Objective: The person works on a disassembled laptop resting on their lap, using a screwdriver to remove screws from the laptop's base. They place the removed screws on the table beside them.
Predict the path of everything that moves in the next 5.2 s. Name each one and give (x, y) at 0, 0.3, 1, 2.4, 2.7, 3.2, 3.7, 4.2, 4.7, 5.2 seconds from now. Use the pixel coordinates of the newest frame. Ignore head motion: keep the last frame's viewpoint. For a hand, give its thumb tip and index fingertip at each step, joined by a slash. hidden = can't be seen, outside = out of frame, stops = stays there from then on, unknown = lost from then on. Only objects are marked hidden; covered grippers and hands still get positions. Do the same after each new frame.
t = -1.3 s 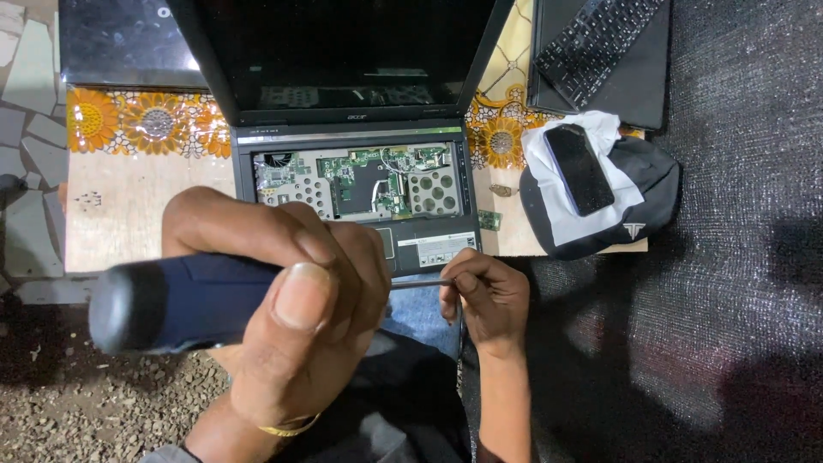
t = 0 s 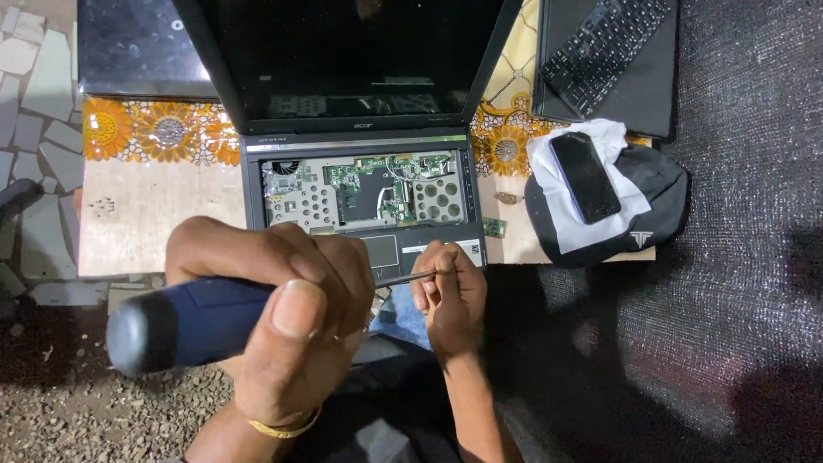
screwdriver with blue and black handle: (238, 313) (229, 305) (418, 163) (460, 166) (463, 167) (474, 166) (473, 165) (470, 172) (475, 199) (478, 190)
left hand: (307, 289)/(306, 272) (292, 278)/(293, 282) (472, 138)/(453, 145) (504, 149)/(492, 157) (505, 151)/(493, 159) (519, 147)/(508, 155) (518, 148)/(508, 152) (518, 156)/(506, 160) (518, 181)/(494, 152) (523, 182)/(496, 156)
right hand: (443, 254)/(432, 290) (448, 255)/(420, 274) (477, 220)/(492, 209) (470, 215)/(480, 204) (470, 215)/(480, 203) (465, 220)/(469, 217) (464, 222)/(468, 222) (464, 219)/(470, 220) (483, 226)/(480, 219) (473, 227)/(468, 220)

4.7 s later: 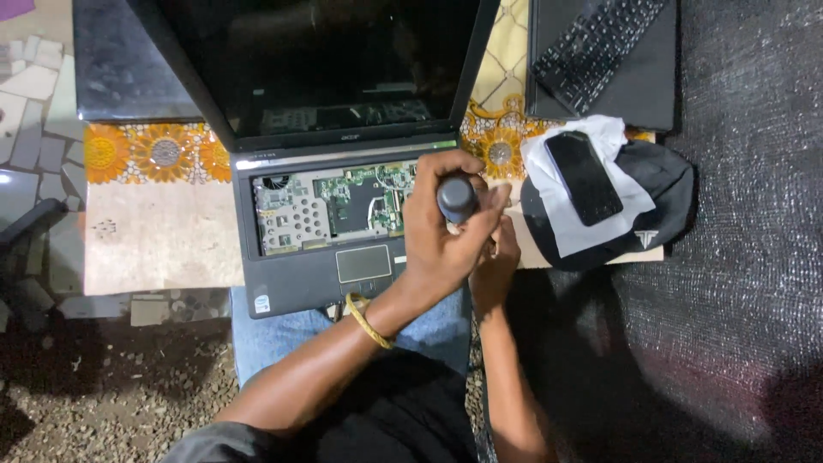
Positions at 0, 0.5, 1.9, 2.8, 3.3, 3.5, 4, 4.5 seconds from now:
screwdriver with blue and black handle: (457, 210) (456, 202) (335, 203) (445, 200) (454, 200) (456, 200) (460, 201) (496, 207)
left hand: (499, 190)/(473, 161) (501, 192)/(473, 167) (373, 182)/(377, 181) (499, 178)/(474, 200) (505, 177)/(480, 198) (507, 178)/(484, 198) (510, 182)/(487, 199) (524, 227)/(517, 165)
right hand: (480, 231)/(477, 225) (470, 233)/(465, 226) (424, 273)/(429, 273) (464, 236)/(477, 228) (472, 242)/(477, 235) (475, 244)/(478, 235) (478, 247)/(478, 233) (503, 210)/(516, 179)

